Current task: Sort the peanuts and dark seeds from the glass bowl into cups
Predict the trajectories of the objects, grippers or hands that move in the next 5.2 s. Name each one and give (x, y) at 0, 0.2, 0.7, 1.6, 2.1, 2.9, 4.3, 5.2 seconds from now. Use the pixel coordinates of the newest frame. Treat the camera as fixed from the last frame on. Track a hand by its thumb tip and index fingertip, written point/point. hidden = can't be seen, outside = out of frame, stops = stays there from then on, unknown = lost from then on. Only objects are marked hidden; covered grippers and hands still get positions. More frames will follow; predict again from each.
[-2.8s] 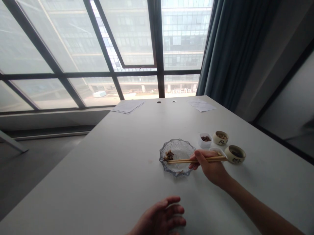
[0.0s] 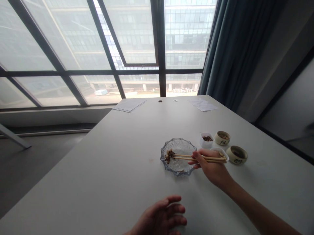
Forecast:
pair of wooden chopsticks: (199, 159) (199, 159) (206, 156) (197, 157) (220, 146) (198, 157) (201, 154) (241, 137)
dark seed: hidden (174, 157) (178, 150) hidden hidden hidden hidden hidden
right hand: (193, 152)/(192, 159) (193, 152)/(192, 160) (200, 148)/(198, 155) (192, 154)/(190, 159) (211, 138)/(207, 142) (193, 153)/(193, 158) (195, 151)/(194, 158) (230, 128)/(226, 133)

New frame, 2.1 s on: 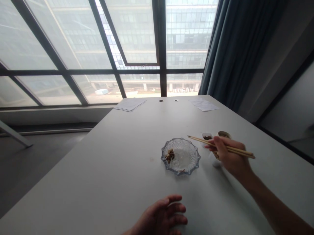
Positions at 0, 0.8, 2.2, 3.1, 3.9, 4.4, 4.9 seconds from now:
pair of wooden chopsticks: (221, 146) (199, 156) (202, 154) (242, 138) (201, 159) (244, 139) (205, 156)
right hand: (212, 138)/(208, 142) (194, 153)/(193, 158) (196, 151)/(195, 158) (231, 128)/(227, 133) (195, 154)/(194, 163) (231, 130)/(228, 136) (199, 151)/(197, 155)

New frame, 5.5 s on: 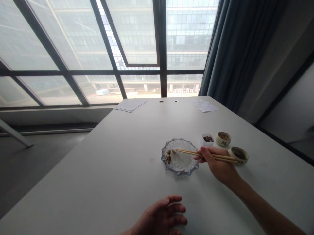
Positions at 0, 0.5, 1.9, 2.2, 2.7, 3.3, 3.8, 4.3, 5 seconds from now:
pair of wooden chopsticks: (207, 156) (201, 157) (197, 157) (196, 158) (197, 160) (236, 140) (193, 164) (211, 155) (226, 147)
right hand: (200, 147)/(196, 152) (194, 153)/(194, 160) (190, 153)/(189, 157) (189, 153)/(189, 160) (190, 154)/(188, 163) (223, 132)/(221, 137) (185, 161)/(181, 165) (199, 150)/(200, 159) (212, 139)/(211, 147)

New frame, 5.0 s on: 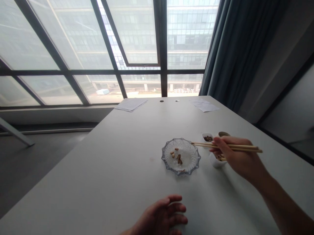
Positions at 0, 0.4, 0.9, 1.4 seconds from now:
pair of wooden chopsticks: (226, 147) (236, 139) (205, 155) (205, 156)
right hand: (213, 139)/(211, 147) (223, 131)/(221, 136) (196, 150)/(196, 157) (199, 148)/(196, 155)

